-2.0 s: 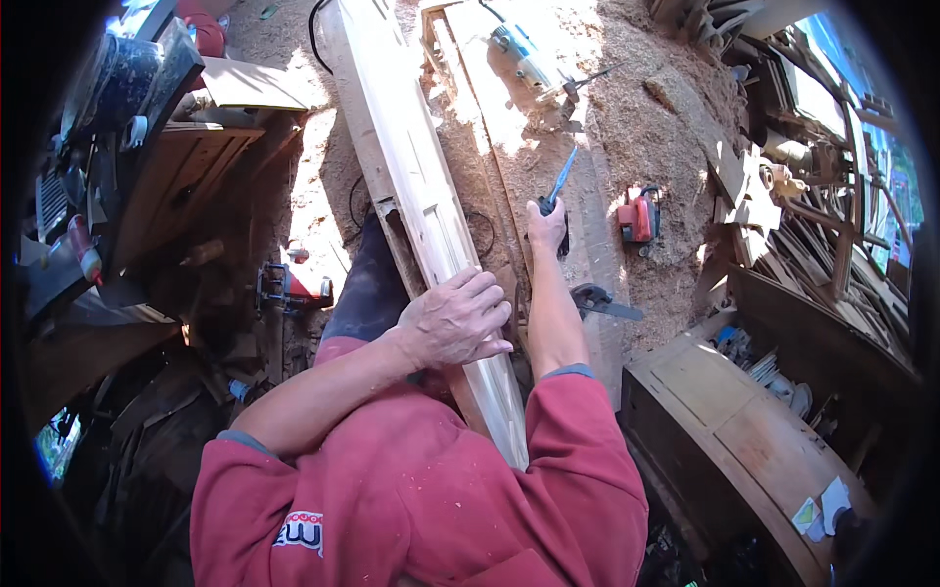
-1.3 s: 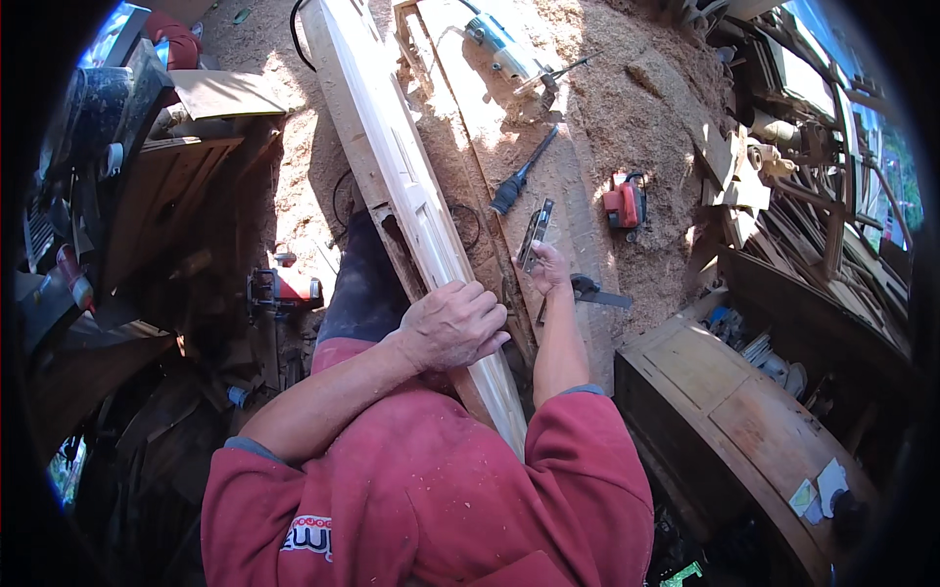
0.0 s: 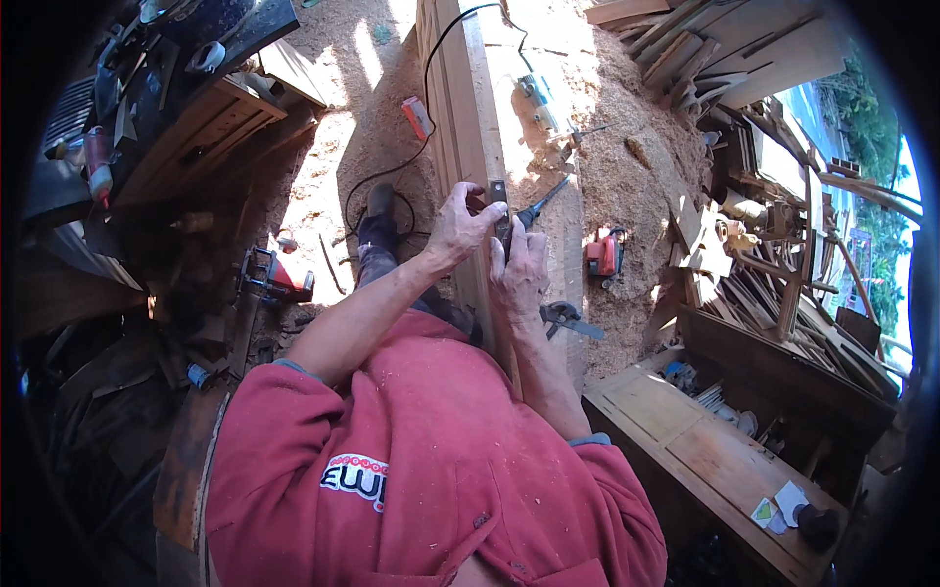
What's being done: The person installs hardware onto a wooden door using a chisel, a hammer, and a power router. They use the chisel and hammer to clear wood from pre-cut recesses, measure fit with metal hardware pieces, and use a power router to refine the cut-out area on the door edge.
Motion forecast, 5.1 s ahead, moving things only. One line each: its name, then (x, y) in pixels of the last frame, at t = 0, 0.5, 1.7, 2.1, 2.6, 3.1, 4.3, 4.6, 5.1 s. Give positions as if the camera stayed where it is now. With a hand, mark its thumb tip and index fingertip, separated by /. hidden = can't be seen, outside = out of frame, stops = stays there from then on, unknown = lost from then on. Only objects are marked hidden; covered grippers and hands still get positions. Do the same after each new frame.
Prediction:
light wooden panel door: (476, 176) (474, 182) (463, 195) (464, 218) (464, 254) (448, 233) (457, 190) (461, 189) (454, 186)
metal mortise lock: (501, 214) (496, 215) (471, 241) (458, 251) (437, 240) (423, 241) (469, 249) stops
claw hammer: (558, 320) (558, 320) (558, 320) (558, 320) (550, 331) (561, 326) (523, 337) (512, 238) (501, 224)
left hand: (502, 205)/(480, 193) (501, 205)/(470, 187) (471, 187)/(456, 162) (462, 191)/(447, 178) (458, 238)/(439, 201) (441, 233)/(421, 203) (485, 235)/(443, 201) stops
right hand: (495, 244)/(515, 220) (503, 245)/(510, 220) (480, 287)/(489, 261) (480, 307)/(483, 276) (529, 342)/(546, 342) (552, 333)/(555, 339) (537, 343)/(537, 315) (520, 257)/(521, 231) (512, 246)/(509, 228)

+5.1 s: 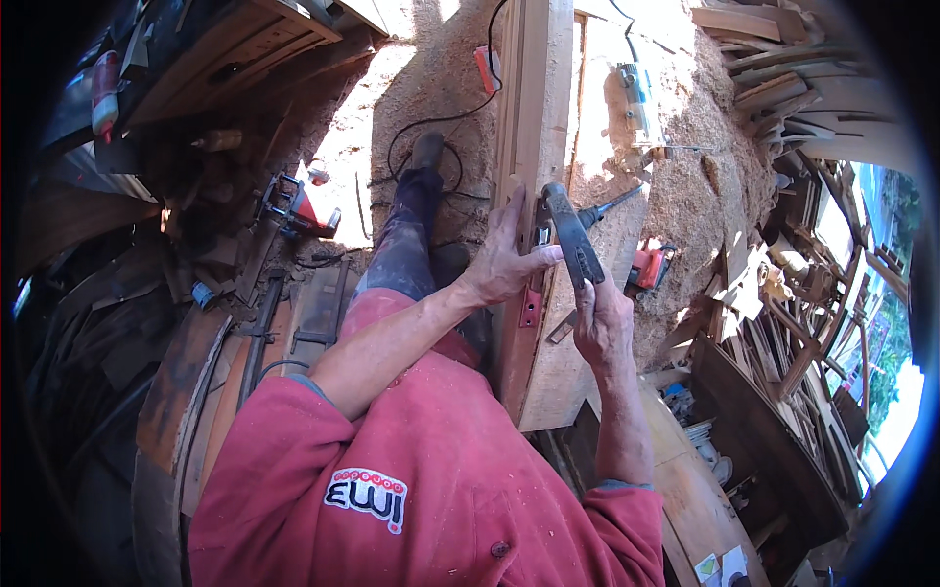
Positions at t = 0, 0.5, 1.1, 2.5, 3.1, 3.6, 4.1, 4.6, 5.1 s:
light wooden panel door: (532, 183) (540, 185) (535, 184) (540, 234) (549, 234) (541, 234) (536, 210) (525, 233) (525, 233)
metal mortise lock: (536, 264) (545, 264) (540, 267) (552, 253) (559, 255) (542, 269) (527, 248) (545, 291) (360, 254)
claw hammer: (577, 252) (600, 260) (583, 252) (576, 395) (566, 379) (548, 401) (552, 363) (605, 338) (600, 284)
left hand: (562, 253)/(514, 191) (570, 257)/(521, 187) (565, 258)/(517, 190) (570, 269)/(533, 198) (575, 269)/(542, 191) (553, 235)/(562, 194) (547, 202)/(531, 179) (569, 231)/(571, 206) (330, 234)/(341, 179)
right hand: (582, 282)/(583, 258) (581, 287)/(584, 262) (575, 284)/(580, 258) (547, 398)/(571, 372) (546, 385)/(567, 362) (528, 397)/(547, 386) (518, 345)/(549, 348) (577, 314)/(589, 313) (597, 279)/(609, 272)

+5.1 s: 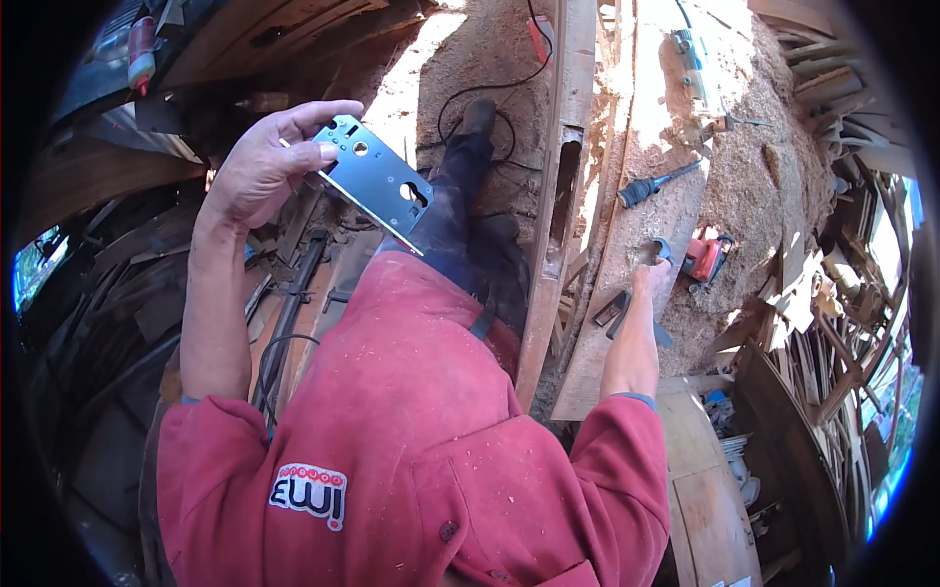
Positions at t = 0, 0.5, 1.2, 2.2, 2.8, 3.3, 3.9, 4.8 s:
light wooden panel door: (561, 183) (561, 183) (601, 168) (604, 154) (614, 153) (618, 148) (625, 147) (628, 126)
chisel with dark handle: (655, 182) (667, 191) (676, 375) (642, 324) (648, 325) (653, 314) (635, 371) (656, 291)
metal mortise lock: (373, 179) (372, 155) (731, 76) (709, 102) (711, 106) (708, 102) stops
left hand: (337, 151)/(360, 103) (324, 107)/(347, 91) (713, 66)/(724, 53) (700, 98)/(702, 92) (698, 100)/(696, 93) stops
right hand: (651, 262)/(663, 256) (649, 185)/(681, 190) (624, 407)/(647, 359) (618, 233)/(604, 240) (619, 222)/(609, 231) (625, 261)/(617, 279) (606, 290)/(599, 300) (627, 269)/(622, 279)

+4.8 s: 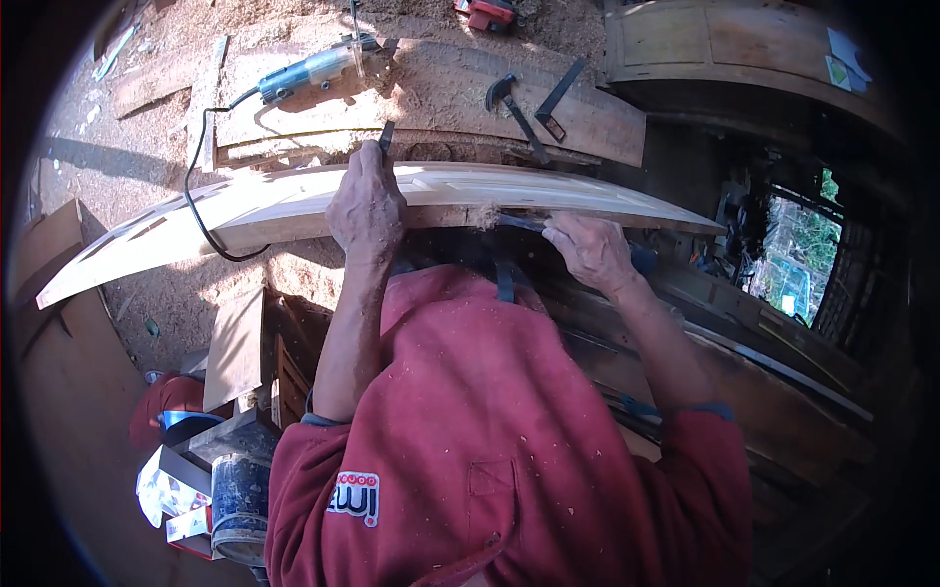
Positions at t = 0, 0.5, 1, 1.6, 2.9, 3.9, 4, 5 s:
light wooden panel door: (423, 198) (427, 195) (432, 194) (433, 189) (369, 201) (402, 210) (402, 210) (429, 227)
chisel with dark handle: (573, 238) (588, 236) (573, 231) (637, 214) (440, 200) (498, 230) (491, 231) (548, 198)
metal mortise lock: (385, 141) (385, 133) (389, 132) (379, 131) (373, 129) (366, 129) (367, 130) (407, 159)
left hand: (388, 156)/(378, 154) (385, 150)/(374, 148) (387, 149)/(377, 145) (380, 148)/(368, 141) (324, 155)/(313, 138) (331, 149)/(311, 130) (331, 149)/(312, 129) (361, 166)/(351, 134)
right hand: (550, 230)/(555, 228) (526, 214)/(526, 213) (537, 221)/(546, 220) (576, 210)/(581, 209) (420, 157)/(400, 159) (496, 233)/(488, 190) (493, 234)/(483, 192) (515, 202)/(524, 154)

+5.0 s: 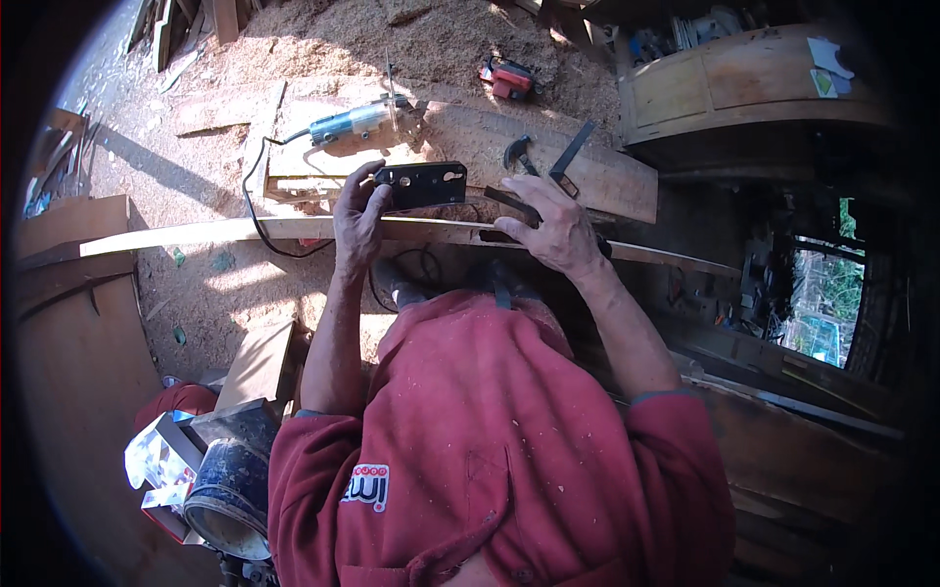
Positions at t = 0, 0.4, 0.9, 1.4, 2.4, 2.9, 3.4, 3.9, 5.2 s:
light wooden panel door: (433, 232) (433, 232) (447, 246) (445, 234) (451, 244) (463, 248) (464, 234) (463, 238) (458, 248)
chisel with dark handle: (535, 216) (540, 210) (560, 252) (558, 245) (556, 259) (553, 241) (553, 247) (553, 253) (539, 270)
metal mortise lock: (421, 185) (487, 213) (510, 250) (508, 243) (498, 250) (510, 238) (511, 231) (510, 240) (502, 260)
left hand: (384, 186)/(379, 162) (423, 221)/(404, 199) (460, 259)/(436, 251) (469, 247)/(428, 244) (468, 246)/(420, 250) (517, 253)/(462, 248) (524, 238)/(469, 240) (492, 248)/(453, 247) (467, 249)/(436, 256)
right hand: (506, 219)/(512, 179) (517, 228)/(509, 208) (546, 254)/(537, 242) (539, 253)/(525, 236) (538, 260)/(526, 247) (539, 253)/(529, 233) (531, 240)/(530, 226) (545, 256)/(536, 243) (539, 277)/(524, 265)

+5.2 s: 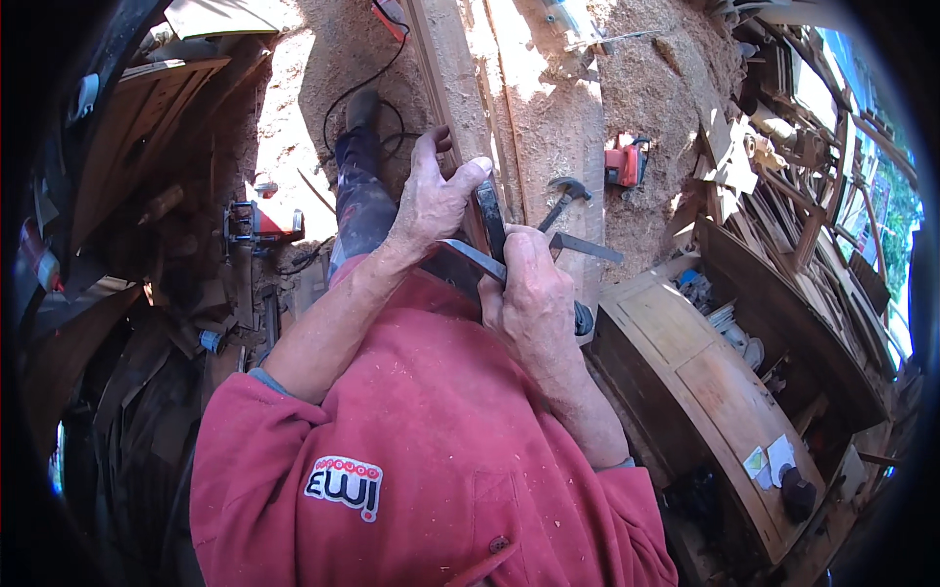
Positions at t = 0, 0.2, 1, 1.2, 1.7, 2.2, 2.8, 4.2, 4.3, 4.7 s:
light wooden panel door: (468, 154) (468, 150) (466, 154) (480, 182) (496, 199) (490, 210) (503, 208) (467, 157) (461, 158) (474, 162)
chisel with dark handle: (507, 274) (496, 278) (511, 281) (533, 305) (552, 326) (556, 309) (570, 315) (545, 256) stops
metal mortise lock: (488, 217) (487, 218) (519, 235) (591, 279) (580, 284) stops
left hand: (486, 162)/(445, 131) (481, 161)/(443, 130) (473, 153)/(441, 115) (466, 184)/(437, 132) (437, 186)/(428, 153) (442, 209)/(440, 168) (485, 206)/(463, 162) (473, 246)/(444, 146) (472, 247)/(440, 147) (474, 248)/(447, 155)
right hand: (493, 278)/(506, 251) (486, 274)/(500, 252) (490, 270)/(508, 262) (562, 279)/(573, 279) (567, 280)/(564, 283) (572, 291)/(565, 292) (587, 273)/(593, 270) (546, 30)/(561, 21) (547, 29)/(560, 22) (570, 49)/(574, 48)

